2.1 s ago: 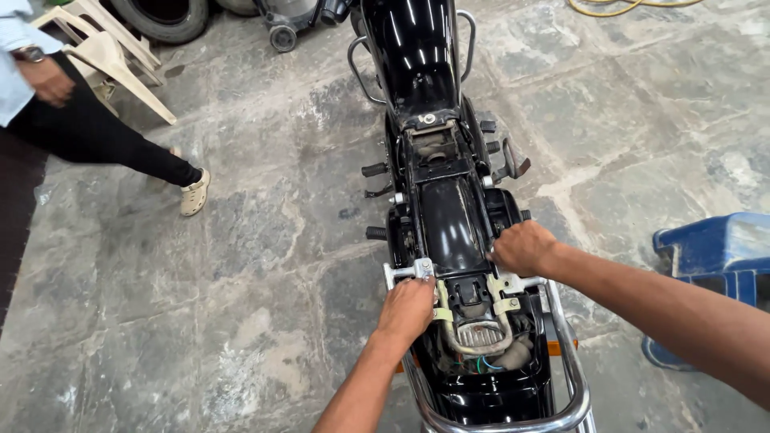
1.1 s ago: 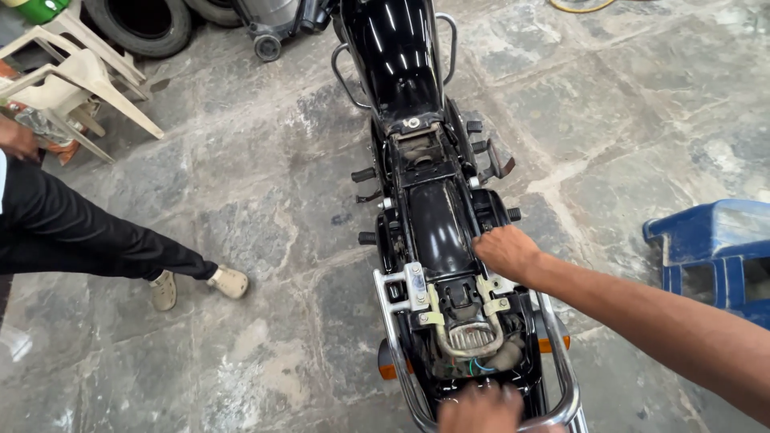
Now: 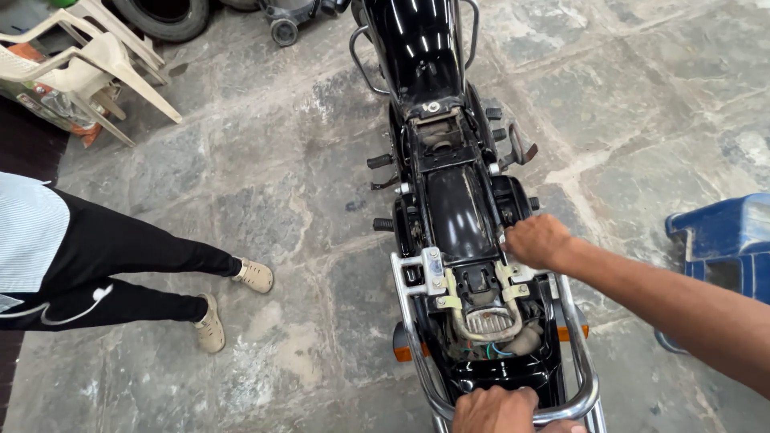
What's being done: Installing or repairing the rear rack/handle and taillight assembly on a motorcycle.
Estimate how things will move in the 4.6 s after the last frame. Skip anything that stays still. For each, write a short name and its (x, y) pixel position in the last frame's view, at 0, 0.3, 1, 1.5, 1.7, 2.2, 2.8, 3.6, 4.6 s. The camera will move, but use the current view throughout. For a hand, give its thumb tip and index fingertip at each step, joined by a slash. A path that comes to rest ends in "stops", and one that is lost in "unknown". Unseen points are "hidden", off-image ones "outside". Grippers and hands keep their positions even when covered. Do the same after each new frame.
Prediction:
left hand: (579, 424)/(519, 422) (582, 428)/(519, 427) (582, 430)/(524, 429) (572, 416)/(524, 421) (442, 291)/(428, 310) (445, 278)/(442, 274) (446, 283)/(437, 277) (444, 279)/(443, 267) (451, 281)/(438, 275)
right hand: (500, 249)/(524, 249) (498, 243)/(512, 235) (490, 243)/(529, 255) (490, 244)/(514, 239) (500, 243)/(514, 237) (501, 243)/(517, 240) (503, 245)/(516, 230) (544, 231)/(534, 227) (541, 256)/(525, 262)

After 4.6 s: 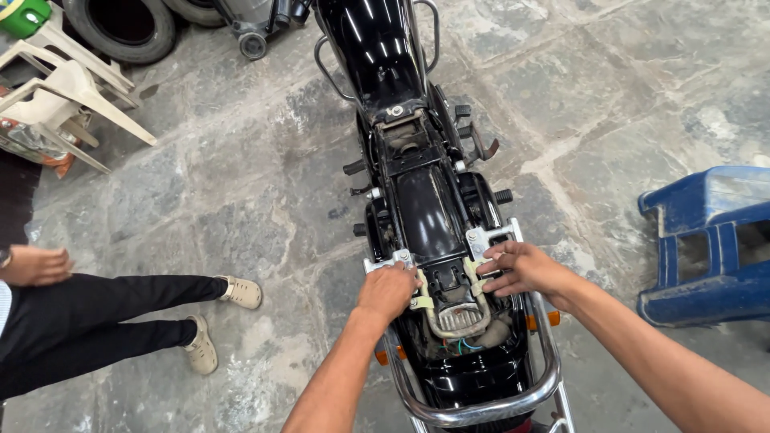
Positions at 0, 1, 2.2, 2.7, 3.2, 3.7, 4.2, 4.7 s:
chrome rear rack with grab rail: (481, 413) (480, 414) (487, 417) (493, 413) (485, 413) (466, 412) (476, 409) (476, 408)
left hand: (419, 282)/(407, 277) (561, 413)/(498, 419) (560, 423)/(511, 421) (414, 282)/(409, 286) (411, 282)/(408, 281) (455, 397)/(433, 383) (511, 430)/(478, 403) (506, 425)/(471, 412)
right hand: (499, 250)/(486, 257) (482, 271)/(477, 264) (484, 272)/(485, 264) (477, 274)/(485, 260) (483, 275)/(489, 262) (399, 300)/(403, 279) (392, 288)/(410, 281) (390, 287)/(422, 283)

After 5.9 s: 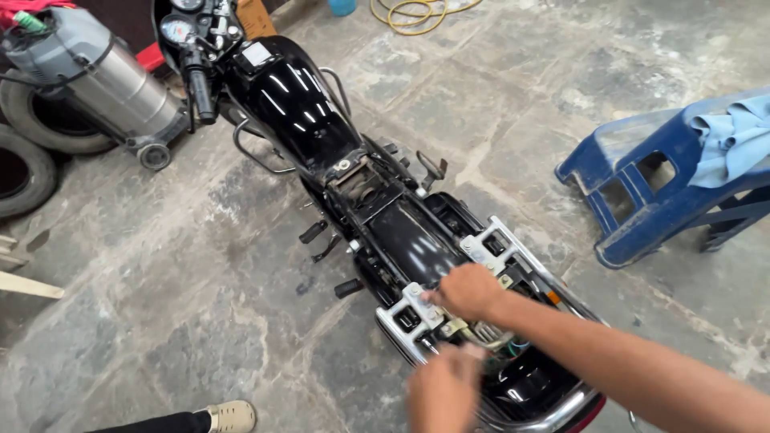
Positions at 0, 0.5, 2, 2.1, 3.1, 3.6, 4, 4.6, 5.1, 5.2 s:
chrome rear rack with grab rail: (551, 419) (577, 391) (605, 420) (594, 415) (606, 424) (595, 407) (608, 410) (624, 422) stops
left hand: (478, 347)/(464, 364) (453, 322)/(454, 312) (466, 343)/(452, 336) (460, 336)/(459, 328) (455, 333)/(468, 327) (461, 331)/(459, 324) (457, 321)/(470, 316) (475, 330)/(480, 326) (466, 331)/(484, 332) (480, 328)/(480, 316)
right hand: (424, 299)/(466, 304) (511, 280)/(512, 265) (505, 276)/(525, 273) (512, 282)/(522, 277) (512, 275)/(528, 304) (505, 275)/(526, 286) (491, 316)/(484, 332) (511, 330)/(471, 338) (514, 339)/(473, 336) (501, 339)/(471, 336)

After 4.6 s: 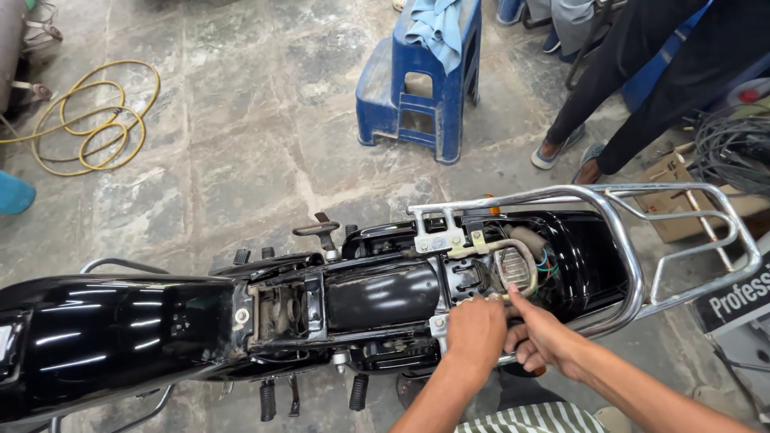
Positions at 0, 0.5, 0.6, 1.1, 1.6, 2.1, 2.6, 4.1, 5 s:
chrome rear rack with grab rail: (626, 250) (630, 252) (627, 249) (626, 248) (626, 250) (623, 250) (626, 245) (616, 239) (609, 229)
left hand: (494, 313)/(490, 306) (499, 324)/(507, 308) (502, 310)/(488, 302) (493, 318)/(494, 306) (498, 325)/(495, 310) (494, 320)/(492, 308) (493, 320)/(491, 308) (474, 320)/(464, 322) (475, 315)/(459, 325)
right hand: (515, 284)/(498, 321) (517, 285)/(498, 318) (509, 295)/(495, 320) (505, 293)/(501, 315) (509, 292)/(502, 319) (498, 300)/(499, 320) (512, 296)/(502, 314) (497, 312)/(505, 301) (569, 263)/(599, 231)

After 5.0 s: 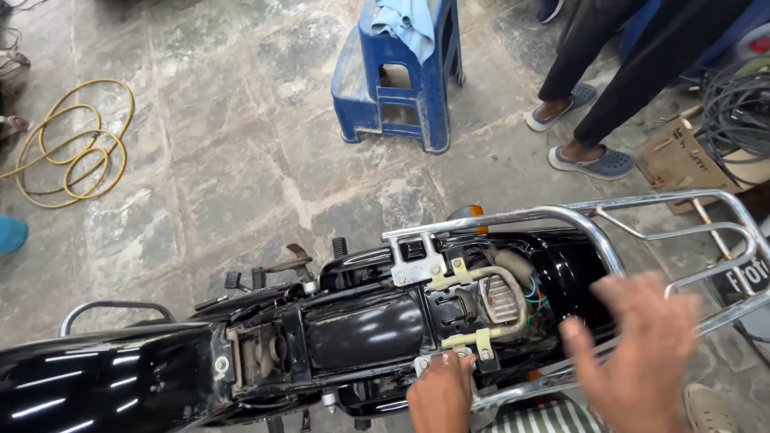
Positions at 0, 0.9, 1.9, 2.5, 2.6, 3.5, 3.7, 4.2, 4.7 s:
chrome rear rack with grab rail: (614, 271) (618, 322) (594, 325) (566, 313) stops
left hand: (468, 354)/(452, 364) (417, 359)/(408, 373) (420, 377)/(413, 375) (446, 379)/(436, 345) (443, 377)/(433, 345) (395, 367)/(392, 346) (408, 382)/(398, 370) (388, 289)/(379, 273) (407, 281)/(412, 265)
right hand: (566, 318)/(600, 279) (459, 374)/(455, 353) (455, 391)/(459, 389) (460, 400)/(476, 384) (456, 393)/(472, 382) (440, 368)/(464, 378) (429, 372)/(462, 380) (438, 378)/(449, 371) (443, 380)/(448, 371)

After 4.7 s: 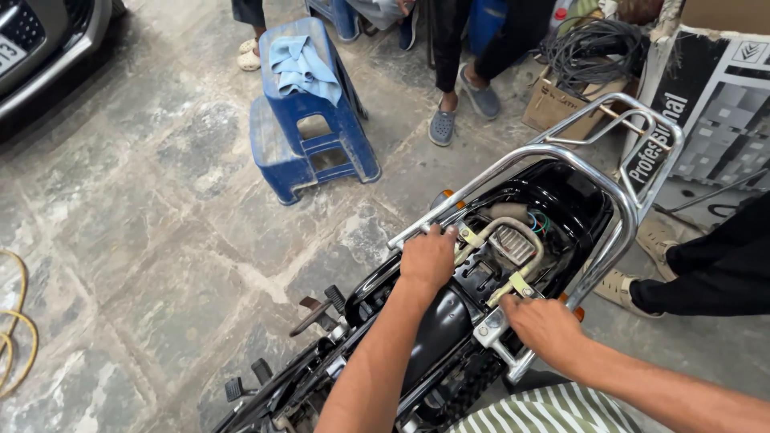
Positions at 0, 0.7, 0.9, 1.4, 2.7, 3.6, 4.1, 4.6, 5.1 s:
left hand: (454, 246)/(449, 234) (445, 237)/(438, 243) (445, 238)/(441, 233) (446, 246)/(437, 246) (436, 249)/(433, 251) (512, 320)/(503, 319) (511, 308)/(504, 309) (507, 299)/(501, 299) (506, 295)/(505, 303)
right hand: (522, 313)/(521, 304) (510, 306)/(504, 291) (505, 301)/(503, 299) (509, 309)/(507, 298) (498, 307)/(502, 299) (446, 270)/(447, 260) (444, 266)/(450, 253) (441, 263)/(457, 250) (440, 254)/(461, 246)

